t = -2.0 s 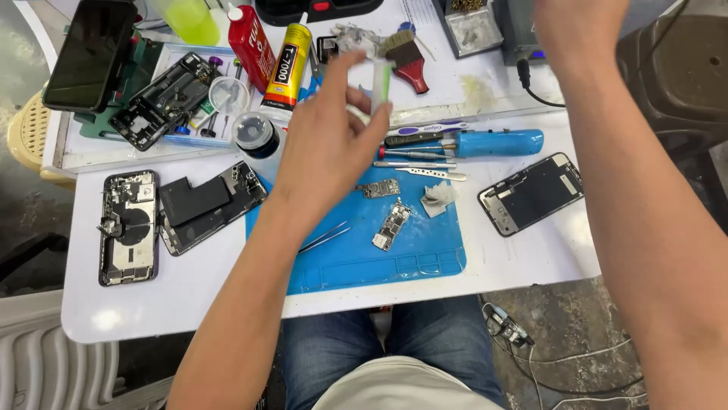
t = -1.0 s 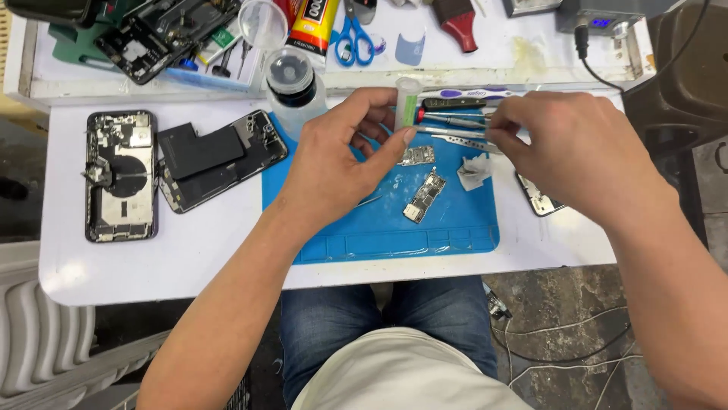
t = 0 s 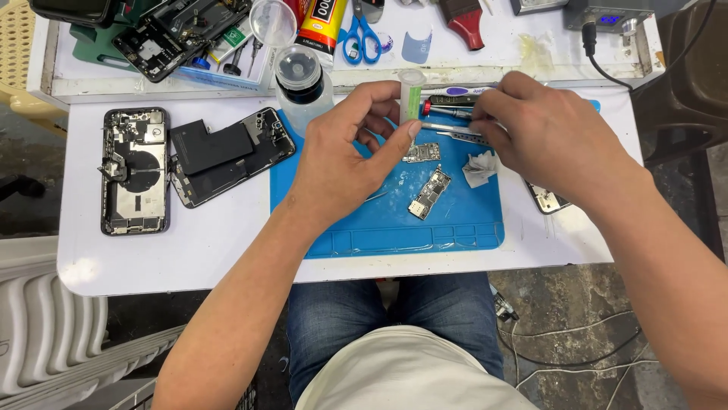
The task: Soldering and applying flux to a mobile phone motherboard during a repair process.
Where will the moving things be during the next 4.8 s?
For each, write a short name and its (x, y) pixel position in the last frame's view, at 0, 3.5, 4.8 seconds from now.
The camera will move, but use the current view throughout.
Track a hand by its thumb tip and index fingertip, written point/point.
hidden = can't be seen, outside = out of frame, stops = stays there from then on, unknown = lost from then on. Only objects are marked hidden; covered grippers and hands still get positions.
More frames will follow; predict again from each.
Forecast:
clear flux syringe with green label: (409, 102) (440, 175) (424, 111)
left hand: (414, 131)/(408, 97) (437, 183)/(450, 157) (425, 128)/(427, 88)

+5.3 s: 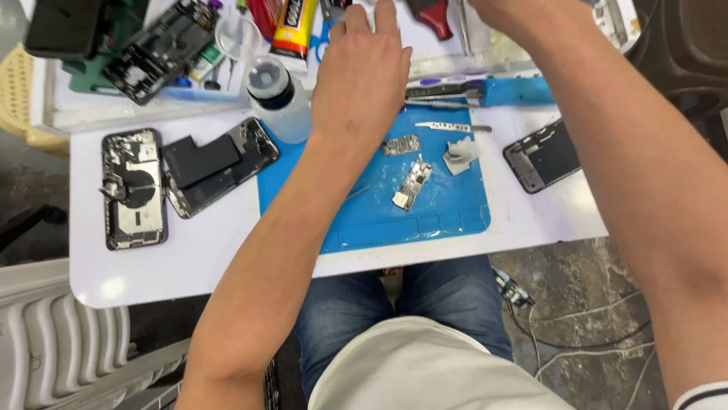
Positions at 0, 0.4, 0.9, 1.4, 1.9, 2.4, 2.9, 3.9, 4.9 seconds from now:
clear flux syringe with green label: (382, 88) (376, 70) stops
blue-handled fine tweezers: (358, 192) (357, 198) (364, 202) (382, 217) (389, 213) stops
dark grey soldering iron: hidden hidden hidden hidden (525, 236) (509, 220) (549, 192) (506, 225) (558, 197)
left hand: (407, 53)/(390, 23) (361, 210)/(354, 188) (350, 215)/(354, 201) (369, 219)/(374, 214) (363, 210)/(379, 209) (361, 210)/(380, 206) (366, 213)/(378, 210) stops

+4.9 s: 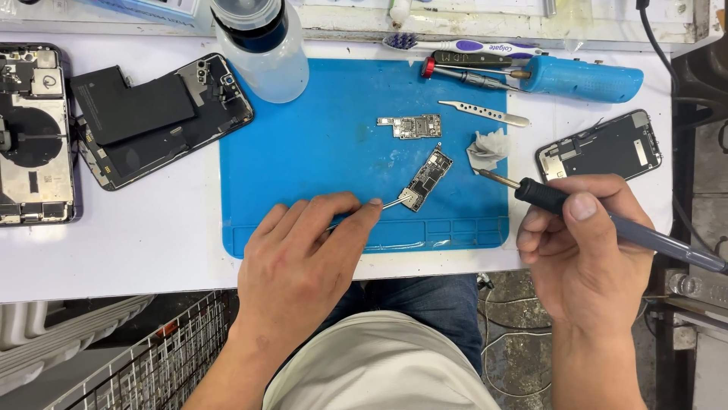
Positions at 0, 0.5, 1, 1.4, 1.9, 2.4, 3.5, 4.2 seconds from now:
dark grey soldering iron: (609, 223) (608, 213) (541, 272) (527, 264) (526, 260) (528, 258) (528, 254) (590, 201)
right hand: (577, 195)/(560, 191) (619, 186)/(572, 205) (472, 223)/(504, 220) (461, 214)/(479, 215) (461, 214)/(476, 213) (461, 213)/(476, 214) (465, 210)/(479, 212) (553, 160)/(565, 185)

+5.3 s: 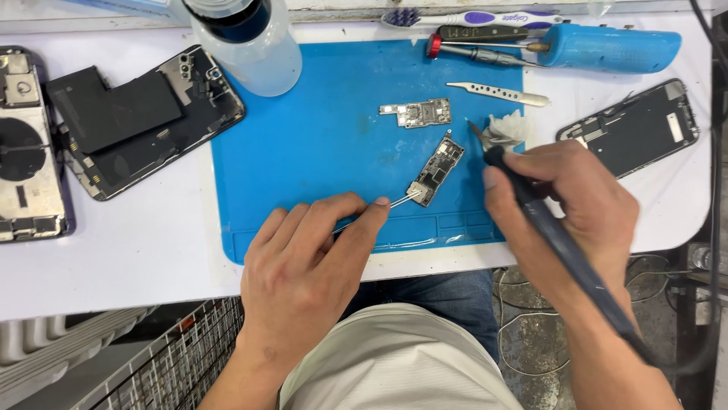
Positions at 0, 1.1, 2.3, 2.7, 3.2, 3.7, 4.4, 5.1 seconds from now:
dark grey soldering iron: (554, 235) (555, 260) (548, 256) (549, 256) (584, 232) (569, 235) (560, 250) (558, 249)
right hand: (496, 174)/(516, 168) (480, 214)/(490, 206) (478, 215)/(492, 207) (480, 211)/(492, 204) (518, 177)/(526, 190) (505, 165)/(518, 172) (483, 193)/(494, 202) (481, 193)/(495, 202)

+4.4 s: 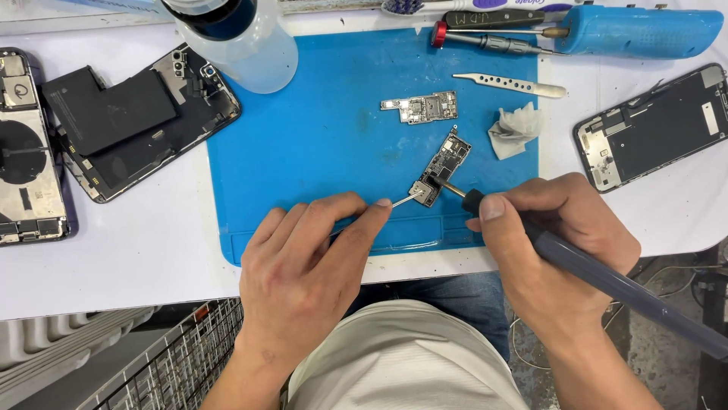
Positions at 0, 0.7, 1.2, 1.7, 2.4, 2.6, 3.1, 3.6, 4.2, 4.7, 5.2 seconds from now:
dark grey soldering iron: (572, 260) (570, 258) (570, 259) (569, 257) (600, 215) (575, 241) (581, 264) (571, 261) stops
right hand: (489, 196)/(502, 205) (487, 196)/(503, 205) (486, 202)/(502, 203) (488, 207)/(502, 200) (530, 141)/(541, 162) (509, 173)/(527, 171) (503, 206)/(520, 210) (492, 198)/(502, 205) stops

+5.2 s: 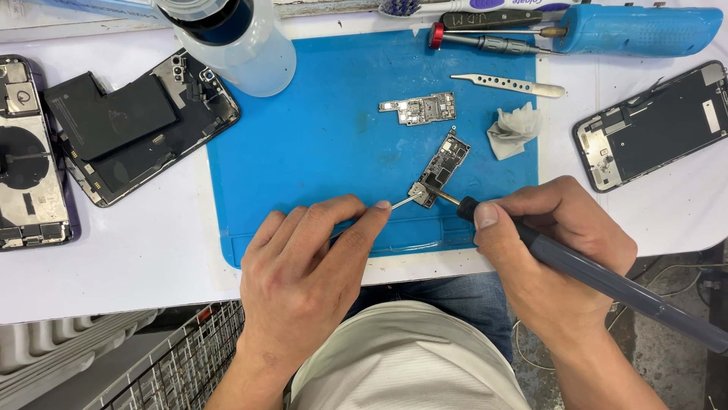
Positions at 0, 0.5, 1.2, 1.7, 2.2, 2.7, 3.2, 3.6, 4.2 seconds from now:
dark grey soldering iron: (569, 263) (568, 259) (615, 232) (594, 219) (586, 261) (573, 259) stops
right hand: (486, 201)/(498, 208) (488, 196)/(496, 206) (542, 169)/(555, 177) (524, 144)/(537, 164) (502, 196)/(514, 209) (489, 194)/(498, 201) stops

